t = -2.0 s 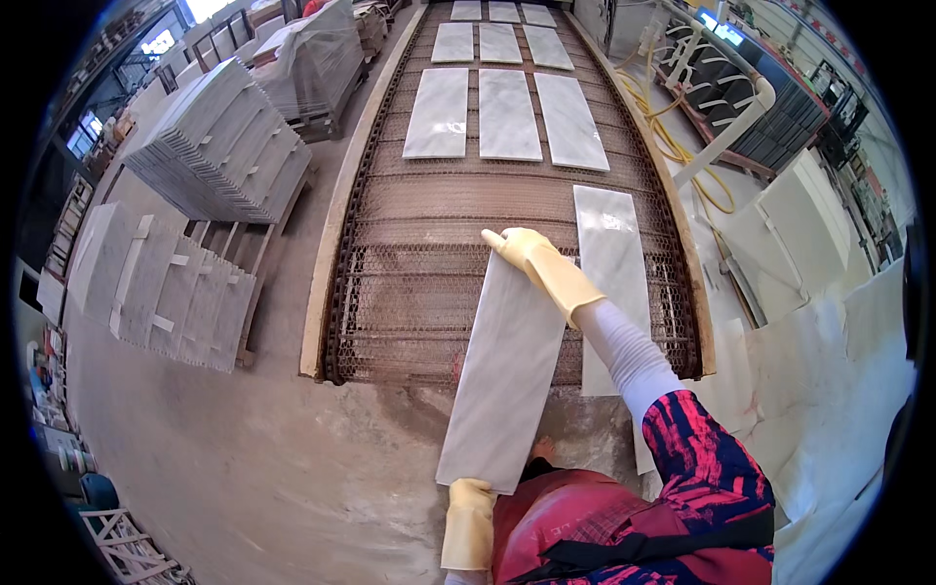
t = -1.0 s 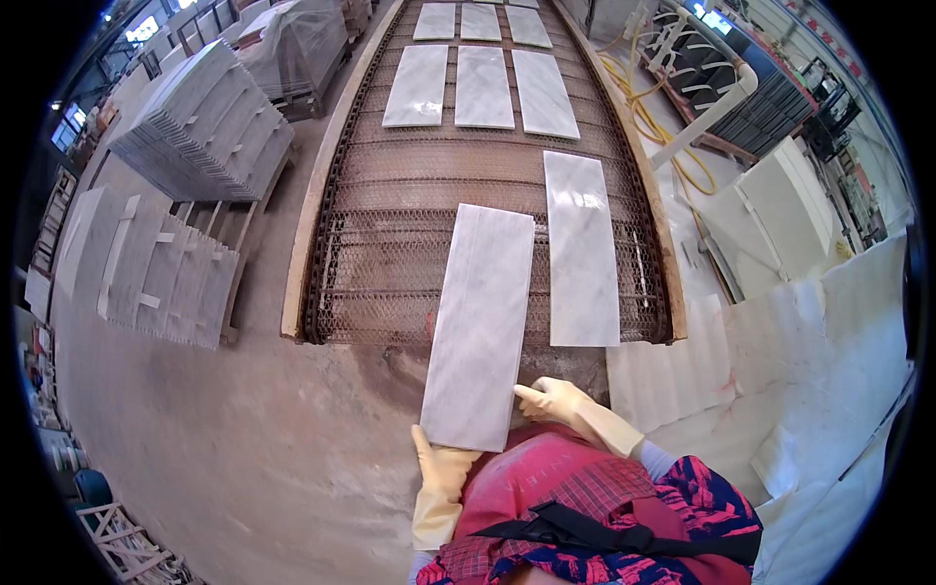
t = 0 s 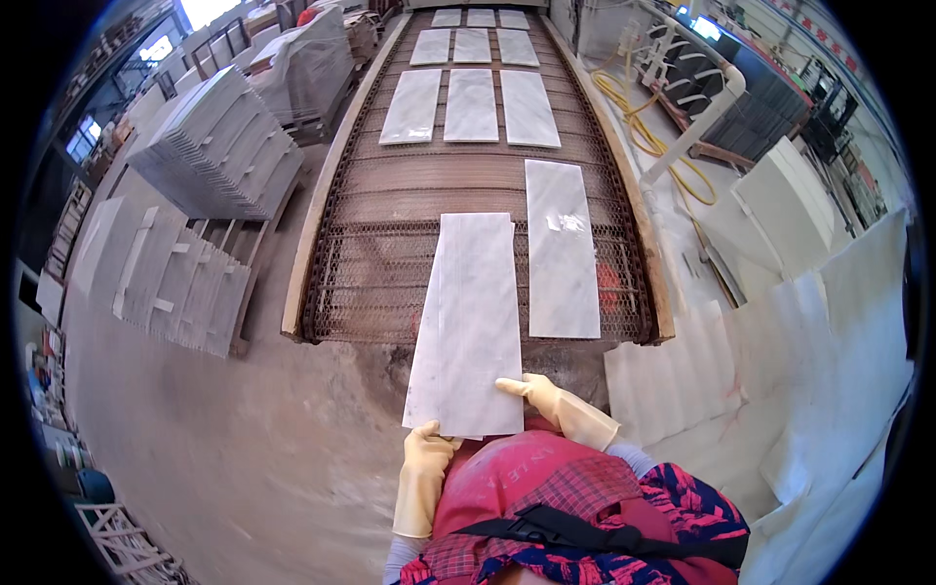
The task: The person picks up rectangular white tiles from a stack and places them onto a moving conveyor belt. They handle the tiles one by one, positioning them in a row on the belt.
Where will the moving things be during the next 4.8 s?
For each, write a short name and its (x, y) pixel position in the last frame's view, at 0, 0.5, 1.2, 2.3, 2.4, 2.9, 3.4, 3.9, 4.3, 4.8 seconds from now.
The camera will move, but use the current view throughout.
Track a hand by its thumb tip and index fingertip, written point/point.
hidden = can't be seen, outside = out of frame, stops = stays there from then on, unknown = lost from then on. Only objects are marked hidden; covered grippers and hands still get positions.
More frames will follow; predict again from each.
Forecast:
white marble tile: (480, 323) (479, 319) (457, 288) (377, 247) (376, 248) (383, 241) stops
white marble tile: (426, 348) (431, 341) (438, 376) (464, 292) (465, 294) (465, 309) stops
left hand: (426, 418)/(438, 409) (434, 409)/(438, 401) (440, 407)/(443, 400) (434, 402)/(447, 394) (430, 401)/(447, 394) (406, 402)/(430, 388) (401, 400)/(429, 390) (425, 409)/(431, 404) (392, 335)/(369, 323) (409, 317)/(383, 298)
right hand: (496, 380)/(493, 386) (495, 370)/(493, 374) (489, 336)/(488, 335) (402, 283)/(402, 285) (404, 286)/(407, 281) (388, 329)/(379, 309) (414, 359)/(413, 353) (477, 386)/(485, 394) (476, 383)/(477, 390) (476, 382)/(476, 388)

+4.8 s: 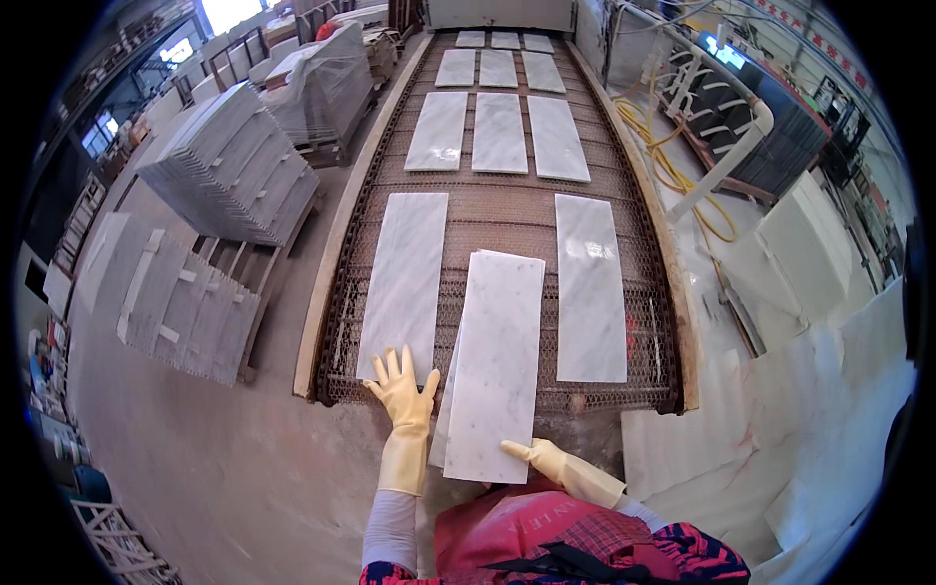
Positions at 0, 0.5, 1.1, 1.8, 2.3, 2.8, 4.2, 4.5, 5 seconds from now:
white marble tile: (497, 366) (497, 365) (499, 365) (509, 364) (522, 361) (570, 386) (651, 413) (629, 425) (572, 472)
white marble tile: (445, 407) (444, 411) (447, 411) (457, 386) (463, 382) (478, 359) (501, 281) stops
left hand: (429, 370)/(400, 347) (431, 365)/(405, 344) (433, 460)/(428, 447) (456, 442)/(467, 446) (457, 440)/(464, 437) (459, 439)/(477, 444) (481, 370)/(492, 364) (549, 463)/(552, 439) (568, 547)/(574, 528)
right hand: (504, 444)/(502, 448) (507, 442)/(504, 447) (510, 441)/(508, 457) (530, 433)/(525, 428) (553, 421)/(539, 419) (610, 442)/(590, 424) (665, 479)/(652, 465) (651, 485)/(635, 471) (608, 525)/(593, 514)

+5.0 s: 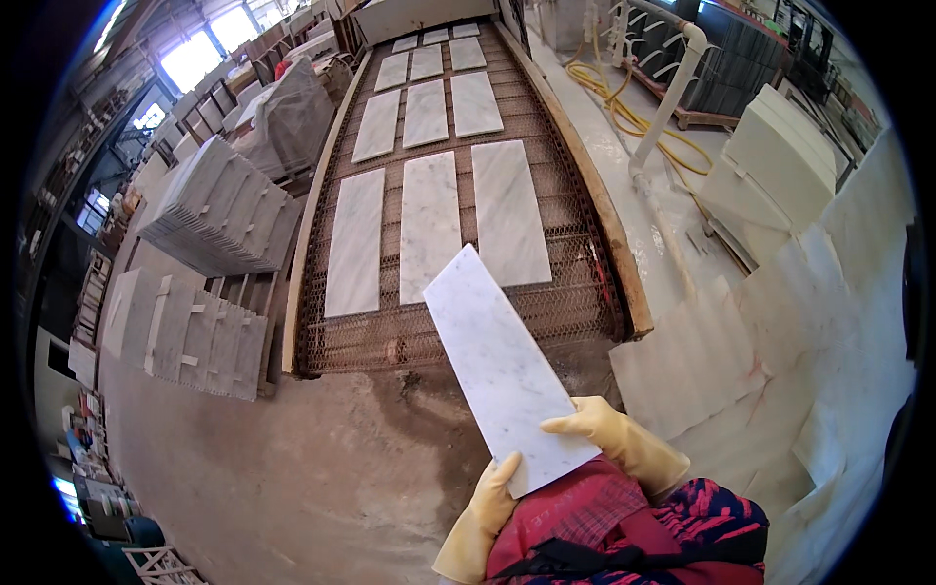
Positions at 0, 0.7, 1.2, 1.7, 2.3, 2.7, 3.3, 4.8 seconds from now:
white marble tile: (502, 371) (541, 457) (553, 436) (556, 437) (555, 441) (554, 438) (554, 430) hidden
left hand: (516, 459)/(528, 443) (519, 519)/(536, 502) (538, 507)/(547, 492) (542, 511)/(548, 496) (541, 510)/(545, 498) (537, 505)/(543, 494) (519, 495)/(540, 491) (427, 530)/(454, 532)
right hand: (546, 425)/(537, 419) (570, 517)/(554, 493) (579, 493)/(560, 482) (582, 499)/(565, 491) (582, 504)/(567, 493) (576, 501)/(561, 492) (588, 473)/(570, 474) unknown

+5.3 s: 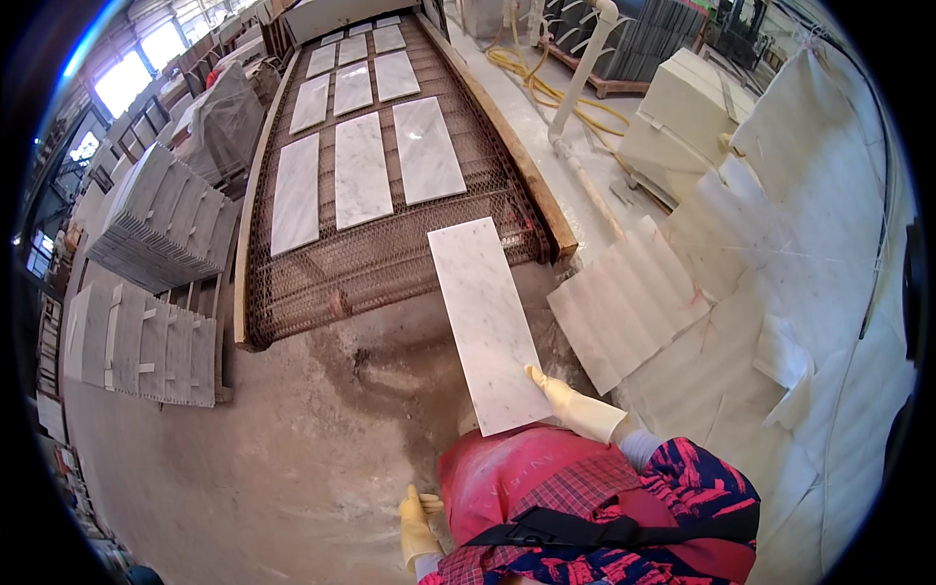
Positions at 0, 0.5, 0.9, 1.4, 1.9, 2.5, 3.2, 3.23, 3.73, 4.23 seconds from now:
left hand: (407, 485)/(432, 497) (418, 490)/(439, 507) (421, 492)/(441, 506) (419, 497)/(439, 507) (424, 497)/(442, 505) stops

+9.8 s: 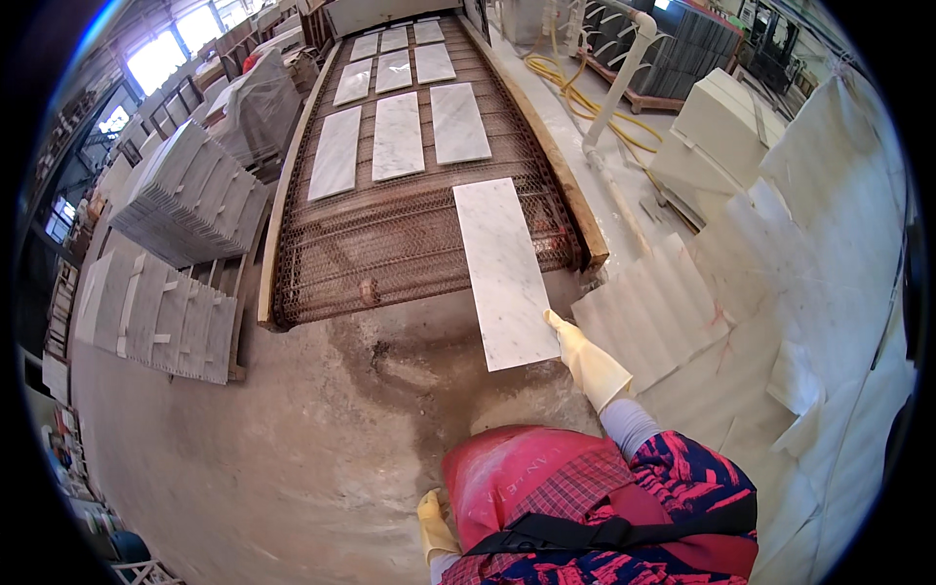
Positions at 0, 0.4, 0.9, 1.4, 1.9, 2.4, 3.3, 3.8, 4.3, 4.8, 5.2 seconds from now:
left hand: (433, 490)/(439, 488) (434, 489)/(440, 486) (438, 501)/(444, 495) (437, 491)/(446, 490) (439, 492)/(447, 490) (438, 488)/(445, 485) (439, 487)/(450, 486) (409, 469)/(421, 463) (469, 417)/(484, 422) (471, 394)/(479, 406) (490, 414)/(502, 428)
right hand: (544, 309)/(536, 316) (546, 309)/(539, 318) (548, 311)/(536, 316) (554, 308)/(536, 313) (557, 311)/(535, 314) (560, 313)/(538, 317) (565, 319)/(543, 320) (560, 329)/(539, 332) (451, 380)/(446, 378) (401, 366)/(400, 341) (397, 413)/(378, 375)

